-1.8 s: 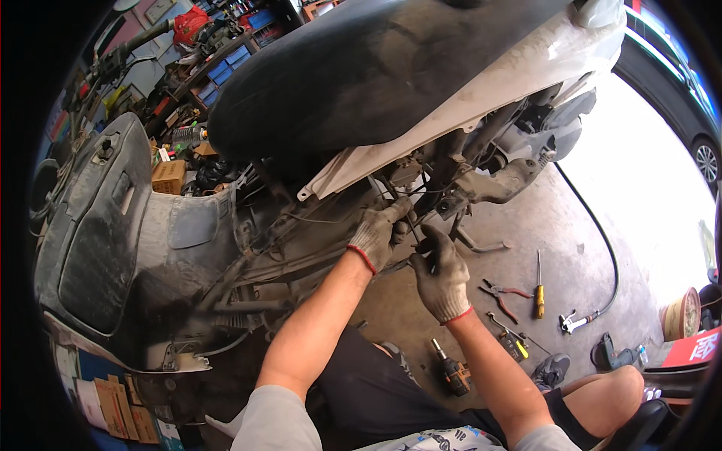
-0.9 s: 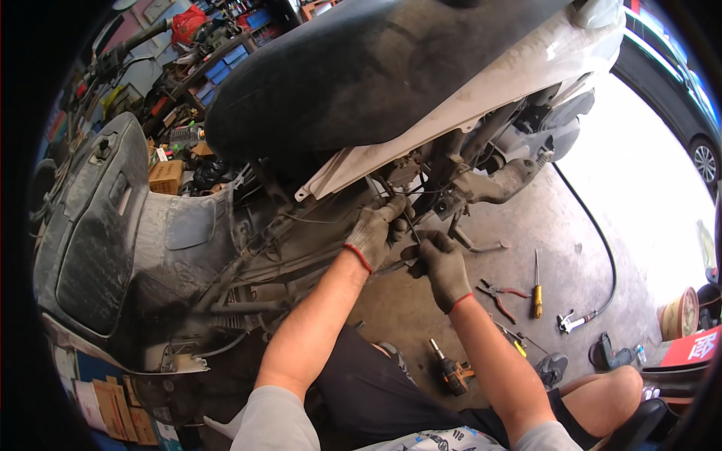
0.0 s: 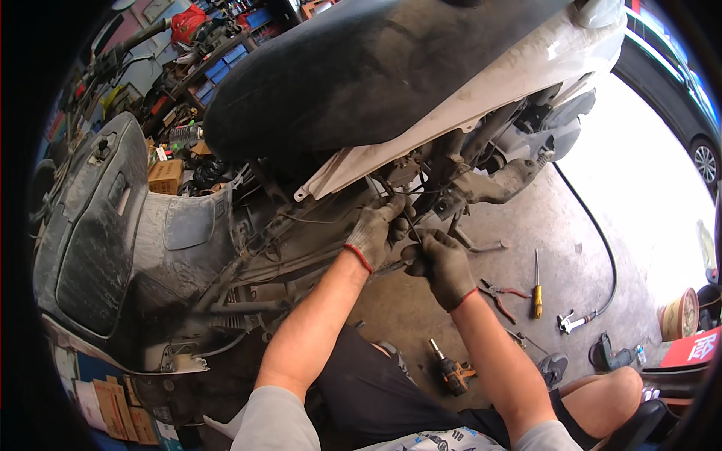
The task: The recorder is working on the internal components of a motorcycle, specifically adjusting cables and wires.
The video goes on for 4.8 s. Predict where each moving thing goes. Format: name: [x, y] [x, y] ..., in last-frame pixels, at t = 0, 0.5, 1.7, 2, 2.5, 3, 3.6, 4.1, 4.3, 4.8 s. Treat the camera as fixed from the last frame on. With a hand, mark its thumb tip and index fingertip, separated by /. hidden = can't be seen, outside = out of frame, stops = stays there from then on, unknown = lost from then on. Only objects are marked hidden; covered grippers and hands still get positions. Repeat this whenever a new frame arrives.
black-shafted screwdriver: [417, 238] [417, 235] [418, 230] [414, 230] [415, 228] [417, 225] [412, 226] [411, 223] [413, 225] [441, 215]
left hand: [403, 194]/[408, 203] [401, 193]/[408, 201] [403, 191]/[411, 201] [402, 193]/[411, 204] [404, 192]/[410, 203] [402, 192]/[411, 201] [401, 192]/[407, 200] [403, 195]/[410, 201] [402, 194]/[411, 201] [432, 186]/[436, 192]
right hand: [421, 239]/[414, 234] [421, 241]/[414, 235] [434, 229]/[422, 224] [419, 241]/[422, 223] [417, 243]/[420, 222] [431, 223]/[422, 220] [415, 231]/[413, 230] [417, 229]/[419, 221] [420, 227]/[410, 225] [446, 229]/[447, 228]

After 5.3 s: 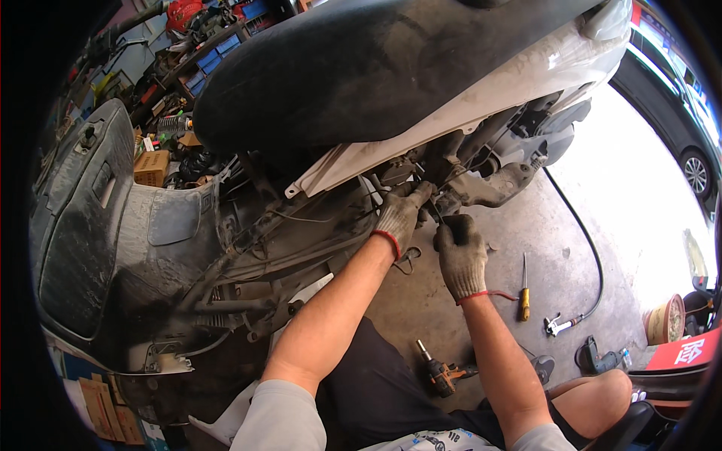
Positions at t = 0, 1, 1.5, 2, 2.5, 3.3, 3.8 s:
left hand: [430, 185]/[435, 190] [427, 181]/[433, 186] [429, 181]/[434, 187] [427, 179]/[430, 186] [428, 179]/[429, 185] [429, 180]/[428, 183] [419, 176]/[420, 176]
right hand: [444, 227]/[447, 223] [444, 224]/[439, 230] [458, 218]/[443, 230] [441, 221]/[431, 235] [449, 219]/[446, 231] [451, 219]/[449, 226] [448, 222]/[451, 218]

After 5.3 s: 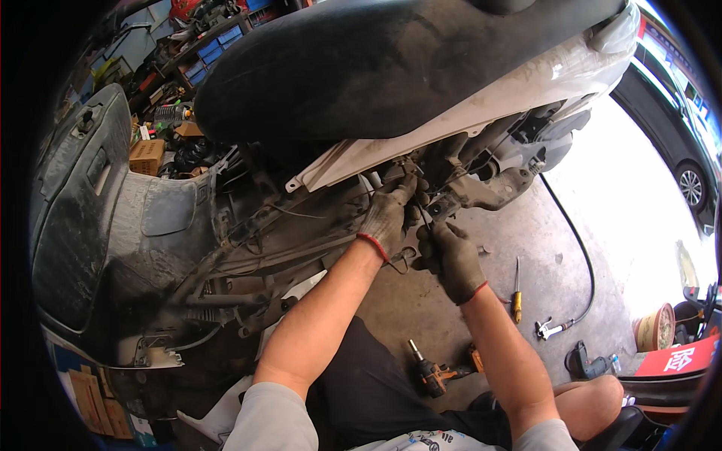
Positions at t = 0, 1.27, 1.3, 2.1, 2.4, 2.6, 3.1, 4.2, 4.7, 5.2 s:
black-shafted screwdriver: [424, 219] [424, 228] [424, 228] [417, 228] [415, 227] [415, 224] [416, 226] [412, 225] [393, 227] [394, 227]
left hand: [413, 173]/[423, 184] [419, 192]/[429, 204] [419, 196]/[429, 209] [409, 194]/[418, 207] [409, 192]/[417, 204] [408, 191]/[416, 203] [411, 190]/[417, 205] [407, 192]/[411, 205] [416, 252]/[417, 257] [406, 240]/[408, 247]
right hand: [438, 221]/[429, 231] [424, 244]/[433, 244] [425, 246]/[433, 246] [418, 237]/[420, 247] [424, 226]/[408, 239] [418, 234]/[410, 246] [424, 229]/[417, 249] [418, 235]/[431, 240] [421, 282]/[414, 291] [519, 323]/[517, 324]

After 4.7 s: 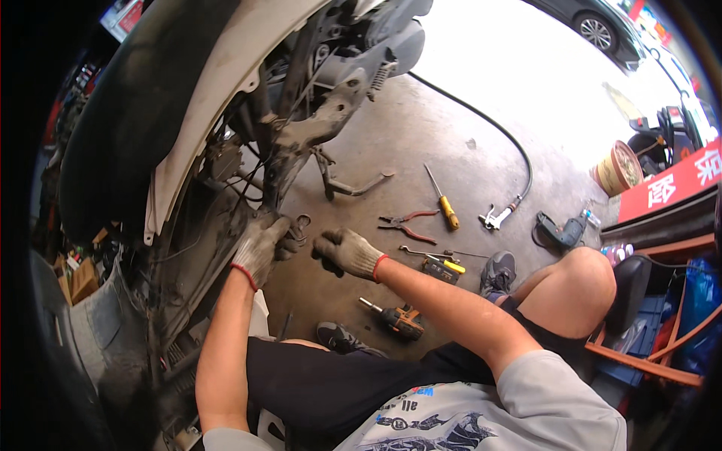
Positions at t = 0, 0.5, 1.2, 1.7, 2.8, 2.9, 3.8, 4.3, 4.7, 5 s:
black-shafted screwdriver: [255, 211] [260, 210] [261, 211] [264, 193] stops
metal ring wrench: [426, 254] [426, 254] [417, 241] [405, 184] [409, 187] [403, 191] [261, 182] [237, 188] [239, 189] [261, 182]
left hand: [289, 220]/[295, 224] [277, 214]/[285, 219] [275, 216]/[283, 216] [277, 196]/[286, 197] [275, 190]/[282, 190] [274, 189]/[281, 189] stops
right hand: [316, 245]/[319, 255] [465, 224]/[465, 225] [424, 243]/[421, 238] [422, 181]/[418, 179] [428, 183]/[428, 181] [423, 187]/[423, 184] [305, 175]/[301, 171] [288, 174]/[283, 171] [292, 173]/[285, 172] [302, 170]/[304, 164]

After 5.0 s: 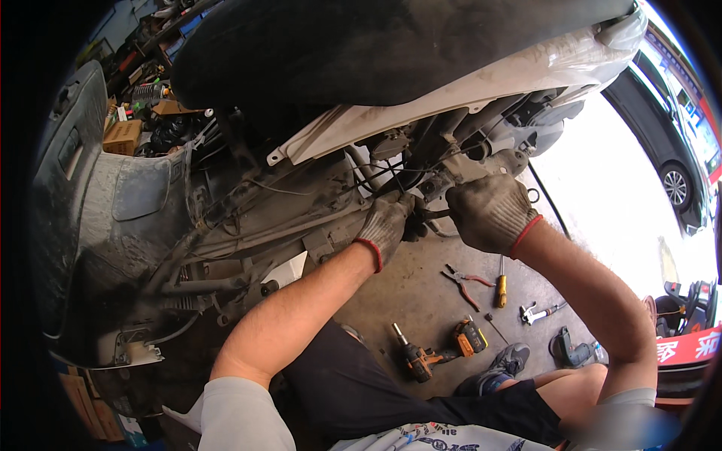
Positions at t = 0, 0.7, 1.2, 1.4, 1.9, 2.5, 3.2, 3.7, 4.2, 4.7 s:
right hand: [462, 205]/[465, 201] [462, 215]/[473, 212] [462, 207]/[466, 204] [457, 205]/[463, 202] [459, 208]/[469, 203] [462, 214]/[476, 212] [468, 207]/[476, 202] [460, 207]/[470, 201] stops

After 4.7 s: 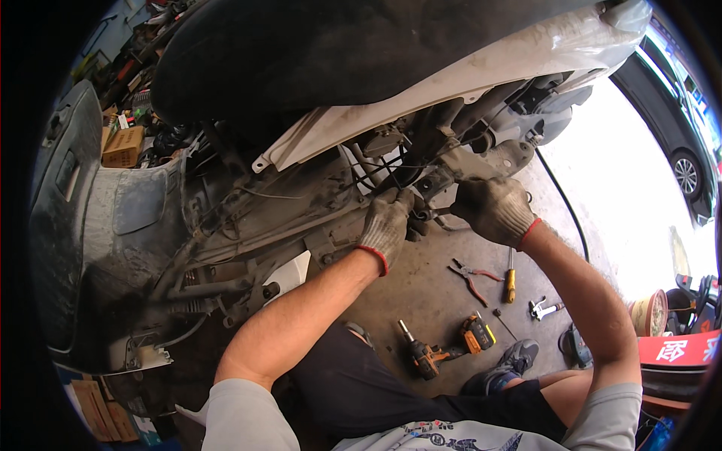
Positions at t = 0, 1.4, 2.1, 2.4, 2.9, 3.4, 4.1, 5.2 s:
black-shafted screwdriver: [399, 187] [401, 188] [400, 187] [412, 184] [411, 175] [409, 170] stops
metal ring wrench: [476, 206] [474, 209] [476, 208] [494, 209] [497, 204] [499, 191] [503, 182] [503, 188]
left hand: [411, 187]/[420, 201] [413, 186]/[424, 203] [412, 189]/[422, 200] [423, 184]/[435, 204] [422, 176]/[435, 192] [418, 172]/[435, 179] [418, 168]/[434, 179] [419, 166]/[437, 179]
right hand: [456, 208]/[470, 200] [459, 209]/[468, 209] [458, 207]/[471, 203] [481, 209]/[490, 205] [485, 204]/[494, 200] [486, 191]/[473, 181] [498, 182]/[499, 176] [488, 185]/[500, 183]

